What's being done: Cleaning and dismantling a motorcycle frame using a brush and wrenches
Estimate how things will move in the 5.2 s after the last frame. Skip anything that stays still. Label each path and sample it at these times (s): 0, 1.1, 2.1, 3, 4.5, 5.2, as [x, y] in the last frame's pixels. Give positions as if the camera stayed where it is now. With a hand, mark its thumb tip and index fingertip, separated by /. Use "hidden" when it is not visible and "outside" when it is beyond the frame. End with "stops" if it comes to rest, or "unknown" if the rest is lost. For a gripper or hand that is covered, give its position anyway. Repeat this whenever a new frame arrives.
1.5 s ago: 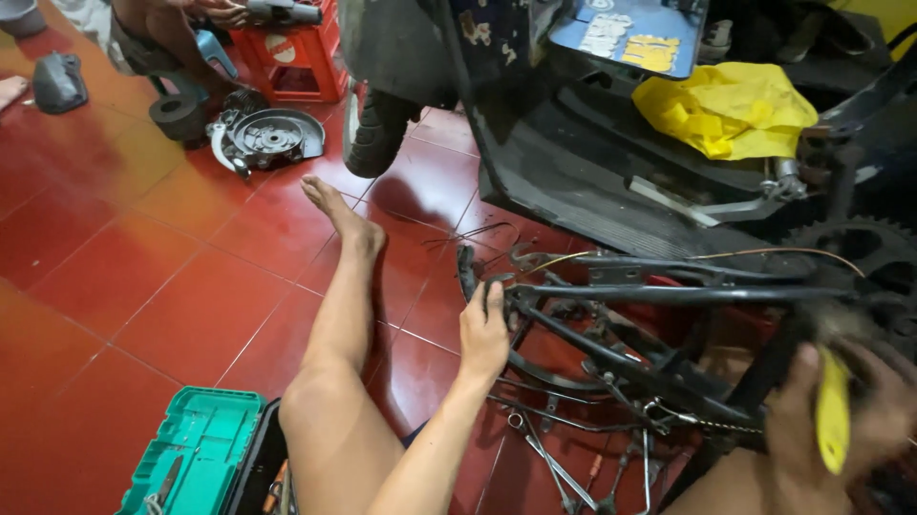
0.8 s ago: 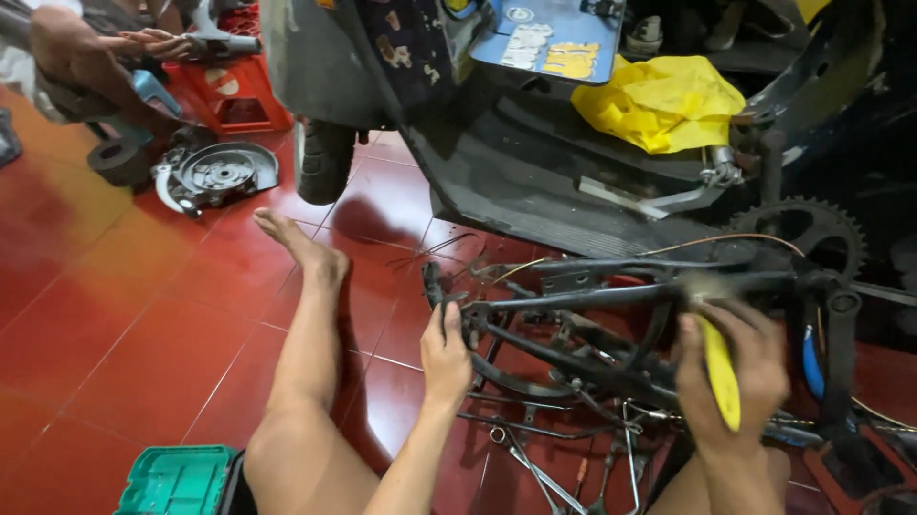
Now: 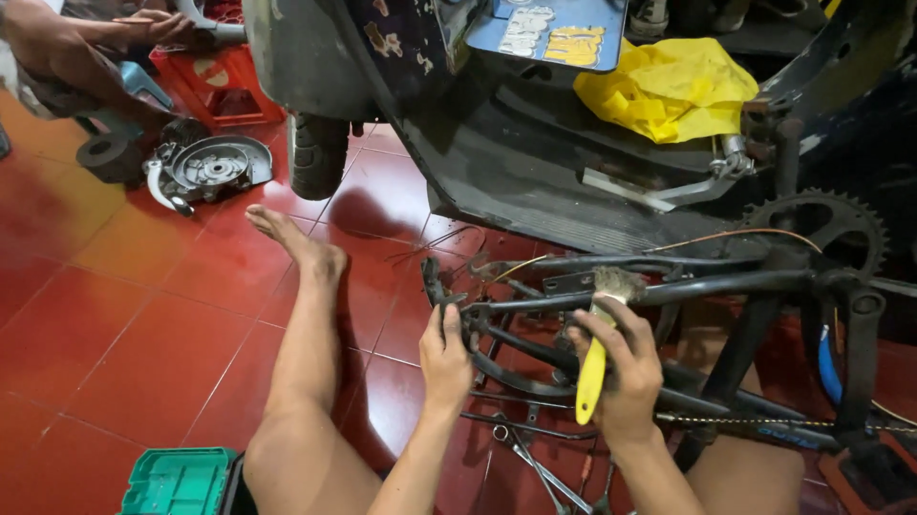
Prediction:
yellow-handled brush: [599, 343] [648, 425] [480, 371] [477, 360] [667, 327] [714, 298]
black and blue bicycle frame: [724, 343] [708, 324] [735, 344] [688, 322] [720, 325] [714, 342]
left hand: [450, 307]/[467, 326] [438, 300]/[440, 280] [464, 258]/[465, 282] [443, 237]/[470, 293] [572, 281]/[574, 268] [576, 285]/[564, 280]
right hand: [574, 332]/[582, 310] [621, 413]/[616, 396] [468, 380]/[461, 369] [464, 358]/[454, 358] [636, 313]/[634, 300] [696, 290]/[690, 267]

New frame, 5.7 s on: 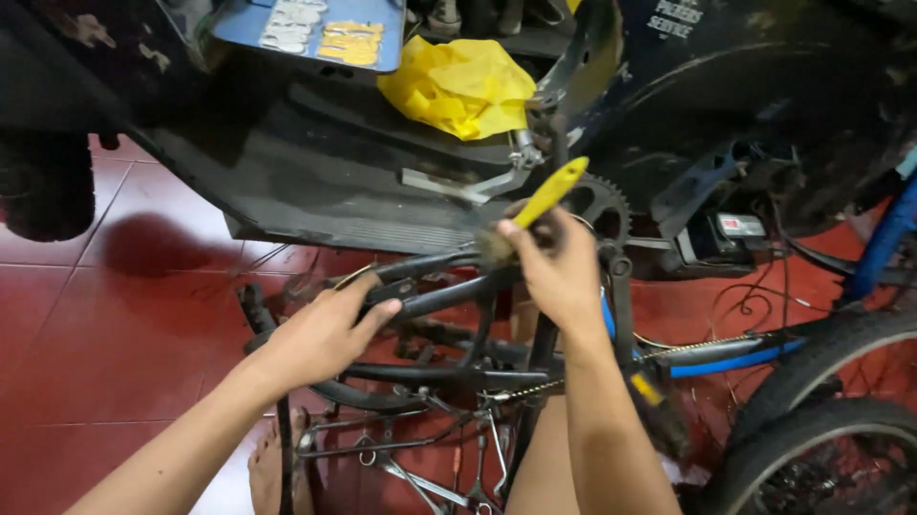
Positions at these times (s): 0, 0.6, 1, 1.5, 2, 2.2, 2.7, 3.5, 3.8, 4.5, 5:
yellow-handled brush: [533, 209] [535, 320] [519, 307] [522, 303] [522, 305] [522, 303] stops
black and blue bicycle frame: [523, 322] [528, 308] [551, 314] stops
left hand: [395, 305]/[387, 296] [439, 270]/[417, 270] [498, 292]/[472, 285] [500, 293]/[472, 279] [504, 284]/[491, 282] [504, 285]/[493, 278] [504, 297]/[479, 285] [491, 260]/[479, 271] [492, 265]/[478, 265] [491, 261]/[486, 265] [497, 242]/[490, 236]
right hand: [501, 225]/[510, 212] [534, 336]/[519, 305] [482, 313]/[503, 276] [476, 315]/[492, 281] [479, 320]/[491, 286] [477, 320]/[497, 276] [476, 320]/[503, 268] [480, 320]/[500, 275] [480, 319]/[501, 271] [477, 317]/[503, 270] [475, 313]/[508, 265]

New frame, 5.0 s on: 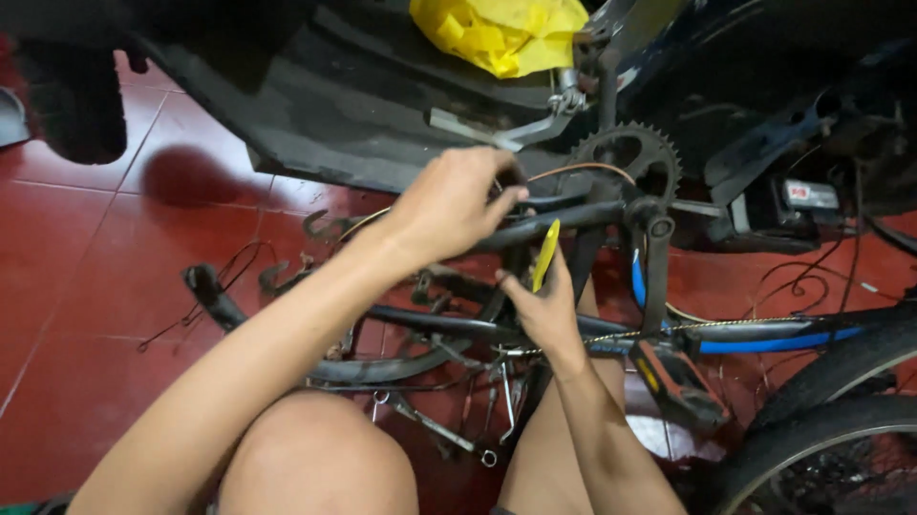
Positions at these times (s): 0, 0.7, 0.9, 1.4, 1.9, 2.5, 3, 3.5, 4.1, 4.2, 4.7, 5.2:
yellow-handled brush: [545, 256] [532, 364] [404, 349] [461, 362] [414, 352] [556, 265] [525, 289] [581, 305] [542, 315] [550, 291] [573, 299] [593, 343]
black and blue bicycle frame: [570, 269] [549, 284] [550, 279] [547, 282] [548, 279] [541, 280] [552, 275] [545, 279] [540, 280] [542, 282] [540, 278] [551, 274]
left hand: [517, 191]/[510, 184] [337, 231]/[332, 234] [330, 220]/[303, 257] [315, 215]/[301, 256] [316, 220]/[295, 262] [315, 221]/[296, 265] [311, 221]/[292, 263] [309, 216]/[278, 261] [307, 218]/[270, 264] [310, 218]/[272, 265] [307, 218]/[268, 261] [318, 214]/[293, 262]
right hand: [489, 268]/[530, 220] [496, 335]/[492, 334] [358, 336]/[365, 315] [425, 344]/[428, 324] [388, 340]/[386, 316] [531, 237]/[543, 242] [493, 264]/[512, 261] [573, 260]/[578, 246] [553, 281]/[544, 265] [520, 261]/[547, 256] [582, 258]/[572, 279] [582, 314]/[593, 268]

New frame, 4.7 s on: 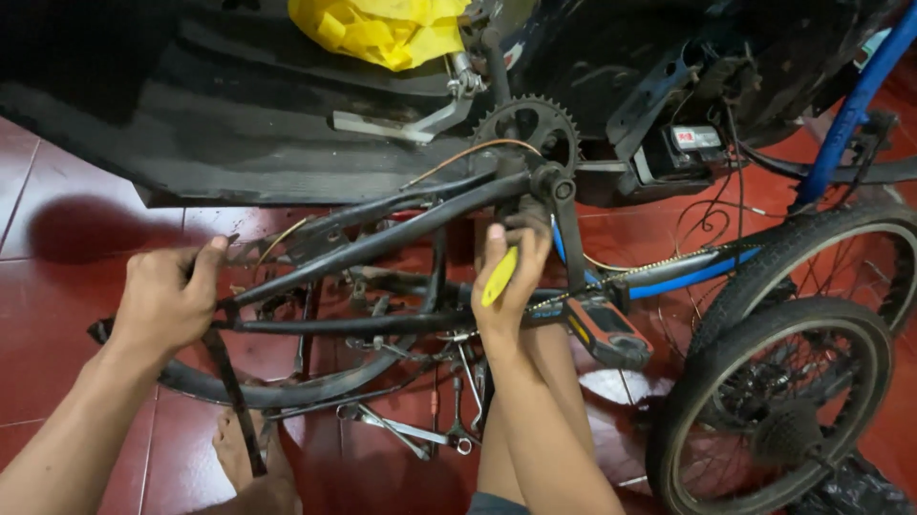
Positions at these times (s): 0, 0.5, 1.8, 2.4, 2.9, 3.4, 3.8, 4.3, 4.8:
yellow-handled brush: [503, 270] [523, 307] [322, 364] [477, 354] [475, 345] [475, 346] [457, 302] [477, 276] [404, 385]
black and blue bicycle frame: [473, 257] [483, 251] [483, 254] [490, 250] [486, 248] [488, 256] stops
left hand: [218, 241]/[183, 295] [229, 235]/[213, 290] [238, 244]/[225, 285] [230, 241]/[211, 288] [221, 242]/[206, 283] [263, 226]/[239, 239] [416, 235]/[396, 233] [415, 238]/[404, 227] [414, 239]/[402, 225]
right hand: [503, 229]/[499, 251] [506, 281]/[510, 235] [290, 358]/[279, 341] [454, 343]/[450, 330] [452, 336]/[448, 325] [448, 331]/[448, 323] [432, 278]/[434, 265] [450, 265]/[448, 255] [381, 373]/[376, 367]

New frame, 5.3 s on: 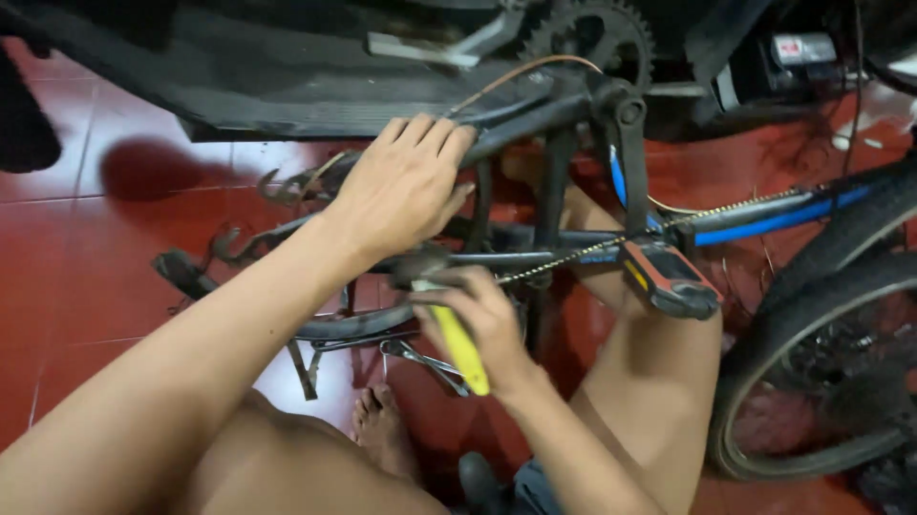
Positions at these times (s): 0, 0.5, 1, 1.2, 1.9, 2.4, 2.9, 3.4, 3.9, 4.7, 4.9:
yellow-handled brush: [446, 320] [602, 294] [566, 214] [557, 269] [549, 261] [545, 263] [559, 247] [539, 183] [517, 208] [522, 207] [500, 220]
black and blue bicycle frame: [537, 186] [543, 181] [532, 192] [536, 184] [532, 187] [531, 190] [535, 186] [521, 195] [530, 183] stops
left hand: [466, 193]/[463, 143] [482, 191]/[486, 117] [488, 176]/[480, 112] [492, 171]/[485, 107] [520, 155]/[532, 102] [516, 153]/[520, 123] [522, 155]/[522, 110] [502, 123]/[507, 113] [533, 89]/[531, 99] [530, 59]/[533, 102] [528, 62]/[528, 105]
right hand: [423, 308]/[417, 297] [582, 270]/[585, 263] [554, 183]/[551, 176] [545, 243]/[547, 237] [537, 235]/[549, 230] [534, 232]/[547, 217] [545, 218]/[562, 214] [520, 139]/[536, 138] [499, 177]/[514, 169] [507, 159]/[516, 161] [481, 181]/[489, 183]

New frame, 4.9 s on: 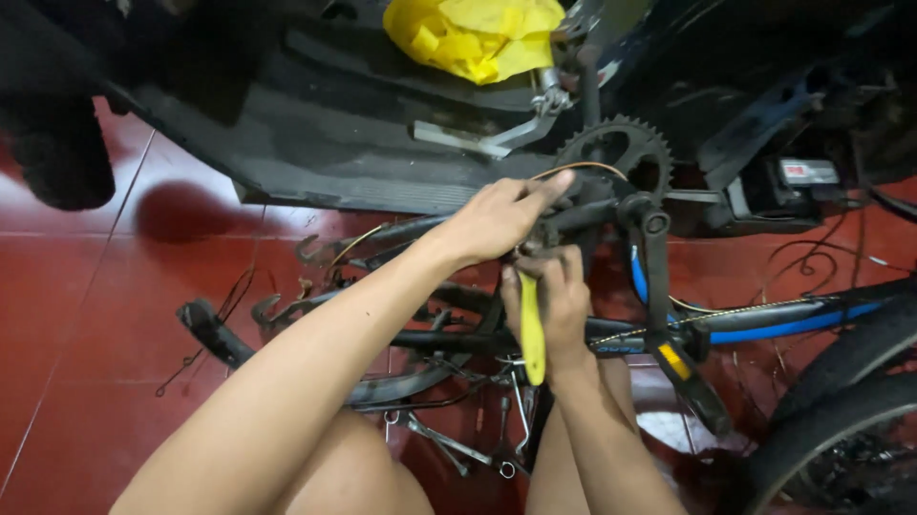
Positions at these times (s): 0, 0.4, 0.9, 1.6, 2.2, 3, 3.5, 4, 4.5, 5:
yellow-handled brush: [530, 308] [570, 284] [562, 312] [542, 292] [532, 287] [554, 278] [433, 349] [334, 357] [342, 339] [332, 379]
black and blue bicycle frame: [559, 279] [554, 281] [551, 279] [550, 281] [541, 284] [554, 281] [554, 286] [551, 295] [547, 292] [548, 286]
left hand: [572, 178]/[564, 207] [561, 185]/[563, 204] [547, 180]/[554, 189] [557, 183]/[558, 209] [544, 185]/[542, 198] [547, 176]/[559, 183] [451, 208]/[428, 237] [282, 278]/[293, 285] [258, 296]/[264, 296] [294, 272]/[294, 295]
right hand: [514, 269]/[523, 273] [561, 242]/[571, 247] [540, 271]/[550, 276] [526, 247]/[532, 252] [507, 260]/[515, 248] [532, 251]/[539, 247] [403, 316]/[404, 313] [290, 336]/[285, 331] [313, 329]/[310, 313] [311, 367]/[302, 357]

